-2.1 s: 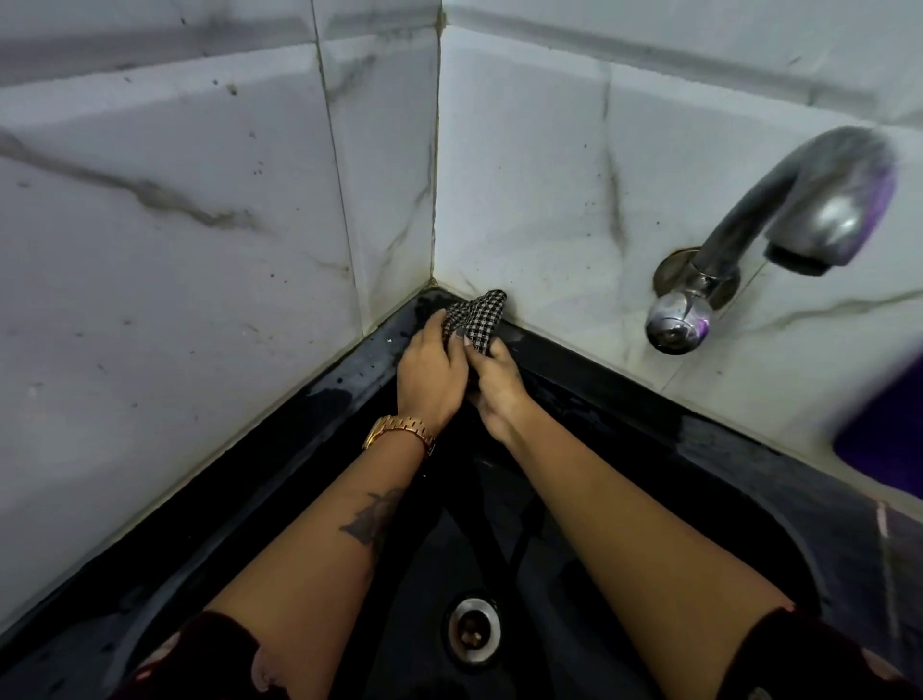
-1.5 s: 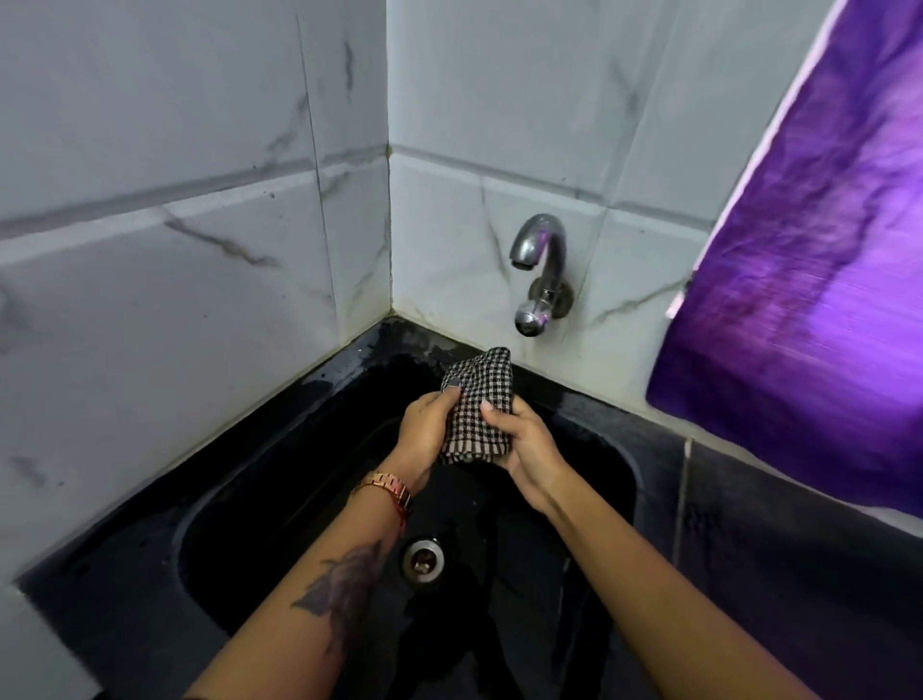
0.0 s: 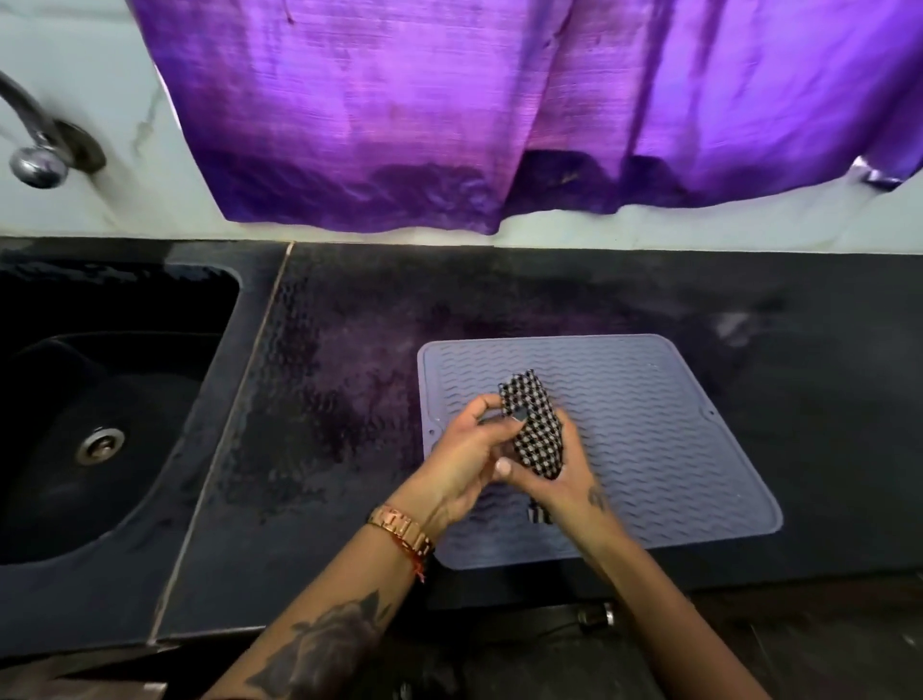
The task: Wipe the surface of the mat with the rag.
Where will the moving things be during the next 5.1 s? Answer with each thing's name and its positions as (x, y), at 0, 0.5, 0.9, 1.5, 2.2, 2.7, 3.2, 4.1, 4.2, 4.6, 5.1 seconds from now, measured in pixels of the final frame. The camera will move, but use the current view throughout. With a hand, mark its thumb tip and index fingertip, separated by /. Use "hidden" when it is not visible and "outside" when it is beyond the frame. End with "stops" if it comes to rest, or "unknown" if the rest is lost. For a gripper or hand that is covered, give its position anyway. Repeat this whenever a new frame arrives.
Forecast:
black-and-white checkered rag: (534, 432) (619, 452) (639, 445) (689, 382) (669, 368) (667, 361) (638, 353) (661, 373) (686, 351) (667, 357) (642, 353)
left hand: (520, 421)/(524, 402) (417, 401)/(405, 375) (422, 412)/(390, 379) (428, 409)/(389, 379) (427, 406)/(387, 374) stops
right hand: (493, 463)/(526, 405) (599, 459)/(615, 437) (635, 442)/(652, 410) (672, 391)/(704, 374) (670, 389)/(684, 372) (673, 377)/(680, 357) (649, 362)/(646, 344) (654, 365)/(663, 358) (677, 345)/(686, 343) (666, 356)/(675, 348) (640, 342)/(641, 332)

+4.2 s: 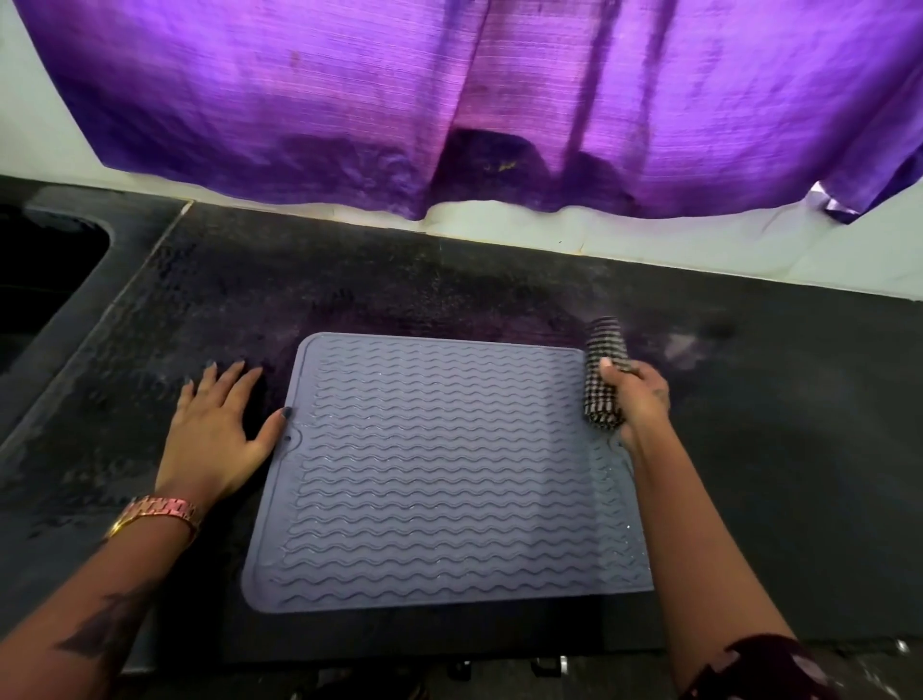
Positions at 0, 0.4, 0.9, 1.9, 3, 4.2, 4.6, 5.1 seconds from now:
black-and-white checkered rag: (604, 372) (587, 376) (559, 369) (609, 350) (516, 352) (409, 346) (353, 352) (347, 355)
right hand: (595, 365)/(606, 363) (584, 375)/(598, 367) (556, 357)/(563, 346) (597, 356)/(619, 347) (505, 354)/(523, 342) (400, 363)/(424, 333) (345, 351)/(359, 324) (350, 350)/(355, 328)

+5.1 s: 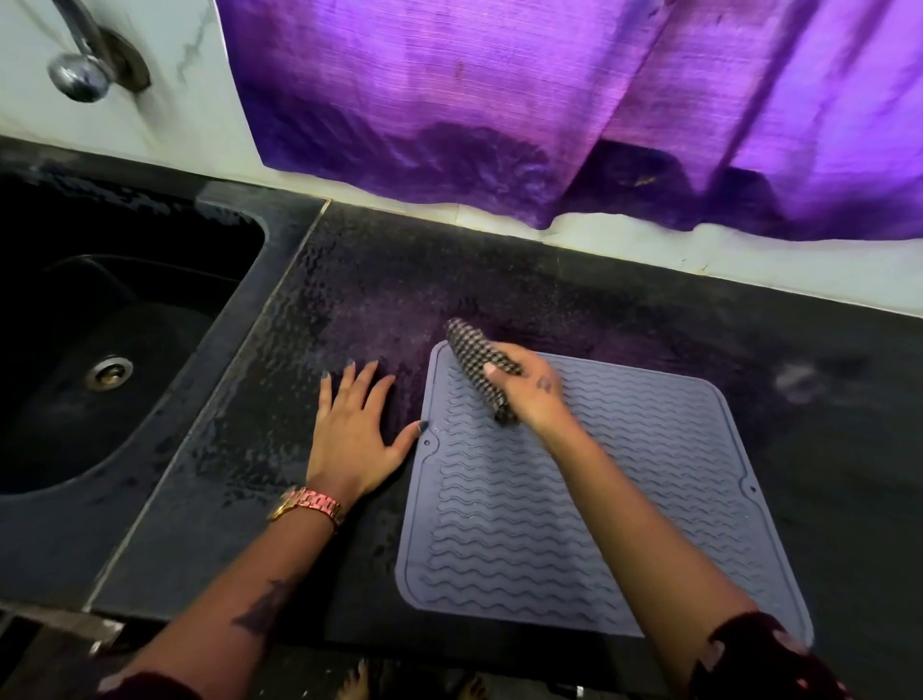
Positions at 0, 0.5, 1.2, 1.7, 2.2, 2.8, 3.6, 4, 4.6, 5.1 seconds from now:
black-and-white checkered rag: (480, 367) (475, 362) (446, 341) (477, 361) (448, 393) (441, 404) (449, 413) (446, 381) (469, 385) (448, 415)
left hand: (423, 417)/(388, 372) (422, 415)/(390, 372) (419, 414)/(392, 371) (411, 414)/(391, 372) (406, 411)/(390, 372) (404, 405)/(391, 372) (412, 419)/(391, 370) (413, 418)/(390, 372) (411, 415)/(390, 370) (402, 413)/(391, 370)
right hand: (485, 363)/(488, 340) (479, 364)/(476, 347) (466, 364)/(440, 328) (485, 361)/(474, 332) (473, 414)/(443, 392) (464, 429)/(435, 409) (446, 414)/(443, 388) (431, 397)/(454, 358) (465, 382)/(469, 349) (443, 430)/(442, 389)

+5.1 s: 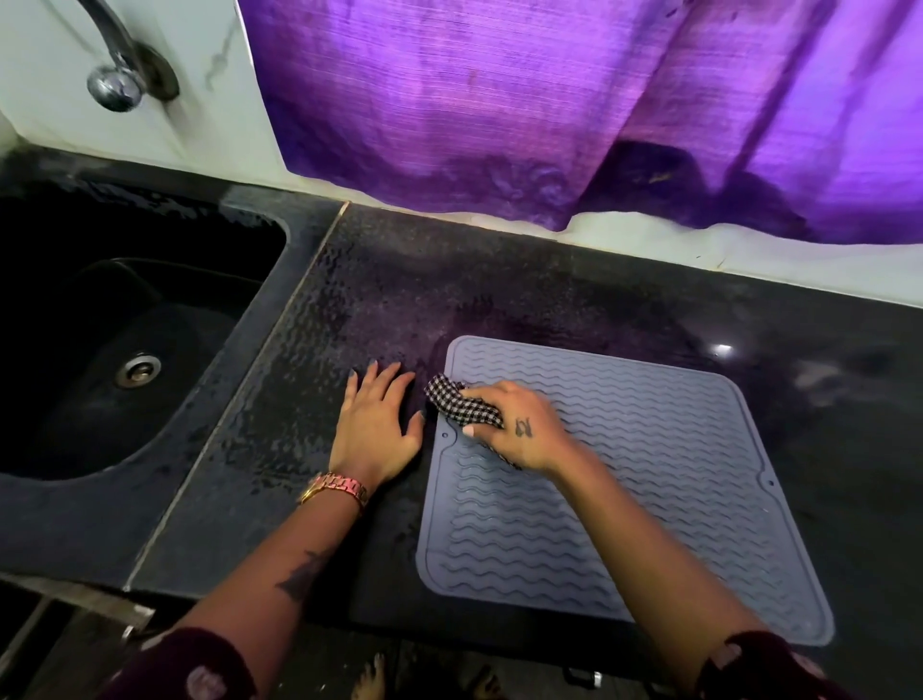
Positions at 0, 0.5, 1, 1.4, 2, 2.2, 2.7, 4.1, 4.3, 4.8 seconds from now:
black-and-white checkered rag: (466, 408) (466, 384) (489, 420) (479, 389) (491, 400) (468, 413) (466, 424) (461, 453) (453, 469) (482, 491)
right hand: (461, 423)/(460, 384) (453, 411)/(472, 366) (486, 433)/(481, 395) (487, 407)/(484, 373) (483, 409)/(499, 374) (474, 428)/(477, 383) (483, 440)/(479, 395) (476, 471)/(465, 426) (474, 499)/(451, 455) (508, 503)/(474, 459)

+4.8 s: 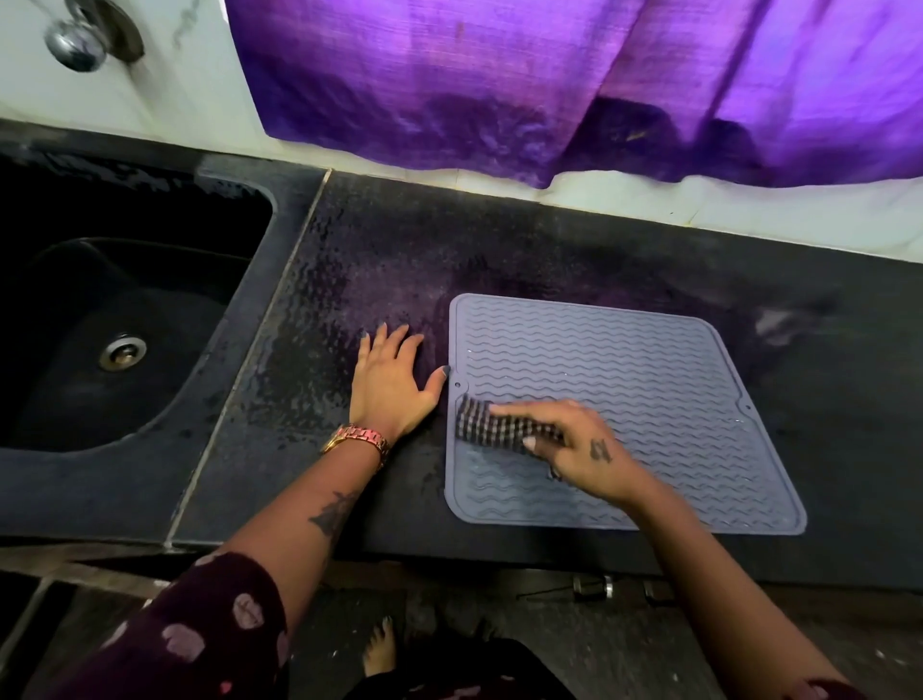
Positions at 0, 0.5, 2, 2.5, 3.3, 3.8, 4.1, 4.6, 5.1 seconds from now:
black-and-white checkered rag: (502, 427) (464, 437) (471, 424) (475, 410) (506, 439) (472, 457) (479, 488) (491, 438) (499, 479)
right hand: (525, 436)/(493, 398) (495, 444)/(456, 416) (476, 438)/(463, 395) (469, 437)/(476, 383) (499, 422)/(495, 407) (477, 468)/(465, 435) (490, 496)/(472, 472) (487, 435)/(496, 402) (506, 493)/(485, 448)

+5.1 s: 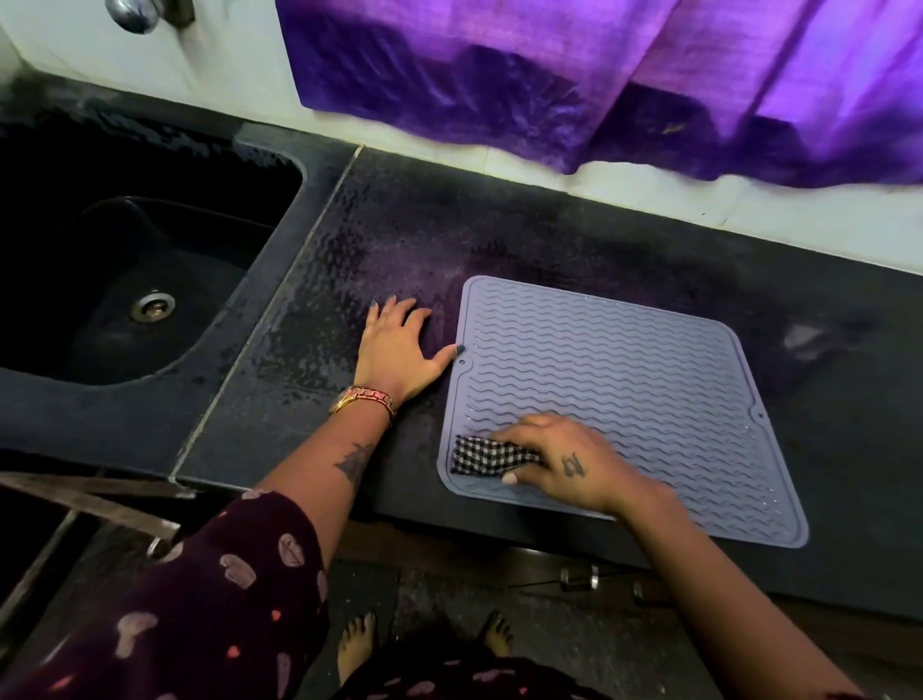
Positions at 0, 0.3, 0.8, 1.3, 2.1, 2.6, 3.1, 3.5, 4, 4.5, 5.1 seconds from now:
black-and-white checkered rag: (492, 456) (488, 418) (517, 448) (493, 441) (461, 461) (541, 457) (483, 477) (544, 444) (540, 488) (570, 482) (600, 452)
left hand: (459, 342)/(425, 306) (457, 342)/(425, 306) (457, 341)/(425, 306) (457, 341)/(425, 307) (457, 340)/(425, 307) (457, 341)/(425, 306) (457, 342)/(425, 306) (457, 339)/(425, 305) (455, 341)/(424, 311) (462, 350)/(430, 316) (543, 359)/(532, 315)
right hand: (498, 470)/(482, 424) (485, 433)/(481, 393) (523, 454)/(504, 425) (495, 418)/(483, 401) (486, 469)/(456, 430) (562, 467)/(534, 434) (518, 479)/(483, 454) (571, 455)/(543, 423) (578, 494)/(544, 466) (603, 494)/(575, 461) (632, 482)/(620, 446)

